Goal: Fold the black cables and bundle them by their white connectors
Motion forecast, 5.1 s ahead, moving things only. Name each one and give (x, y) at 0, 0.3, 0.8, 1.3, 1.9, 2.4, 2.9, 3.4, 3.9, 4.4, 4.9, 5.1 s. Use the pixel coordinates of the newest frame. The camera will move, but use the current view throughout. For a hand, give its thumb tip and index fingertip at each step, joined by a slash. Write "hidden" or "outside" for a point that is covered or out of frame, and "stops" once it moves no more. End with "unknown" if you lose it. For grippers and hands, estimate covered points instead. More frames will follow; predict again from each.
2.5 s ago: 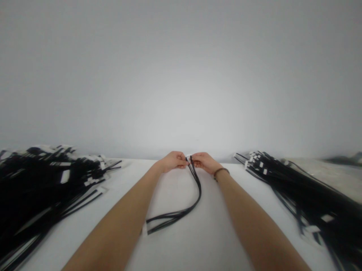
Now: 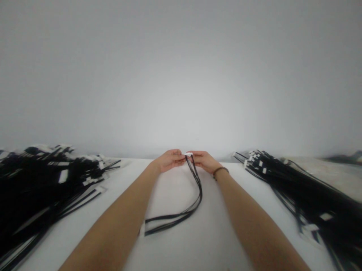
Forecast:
black cable harness with white connectors: (199, 200) (199, 200) (199, 201) (198, 201) (198, 201) (197, 201) (195, 200) (197, 199) (194, 167) (183, 157) (168, 155) (168, 155)
left hand: (185, 157)/(180, 156) (185, 157)/(181, 156) (186, 158)/(182, 156) (188, 161)/(184, 157) (189, 162)/(185, 157) (189, 162)/(190, 154) (191, 161)/(190, 154) (194, 159)/(193, 162) (176, 142)/(175, 144) (160, 136)/(161, 139) (141, 141)/(141, 143) (142, 140)/(142, 143)
right hand: (191, 159)/(187, 154) (191, 160)/(186, 154) (192, 160)/(186, 155) (190, 161)/(186, 156) (189, 165)/(184, 157) (188, 166)/(183, 160) (187, 167)/(183, 162) (188, 167)/(184, 165) (188, 167)/(184, 163) (186, 168)/(183, 166) (187, 170)/(184, 170) (187, 170)/(184, 169)

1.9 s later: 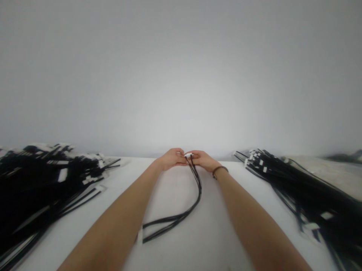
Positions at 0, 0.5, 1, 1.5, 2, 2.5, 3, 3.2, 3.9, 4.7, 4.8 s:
black cable harness with white connectors: (198, 200) (197, 200) (196, 199) (197, 198) (194, 166) (183, 156) (168, 154) (168, 154) (169, 161) stops
left hand: (189, 161)/(185, 156) (189, 161)/(190, 153) (191, 160)/(190, 153) (194, 158)/(193, 161) (176, 141)/(175, 143) (160, 135)/(161, 138) (141, 140)/(140, 142) (142, 139)/(142, 142) (138, 136)/(148, 141) (146, 141)/(145, 142) (148, 142)/(147, 142)
right hand: (189, 164)/(184, 156) (188, 165)/(183, 159) (187, 166)/(183, 161) (188, 166)/(184, 164) (188, 166)/(184, 162) (186, 167)/(183, 165) (187, 169)/(184, 169) (187, 169)/(184, 168) (184, 177)/(184, 179) (187, 184)/(177, 180) (189, 183)/(178, 179)

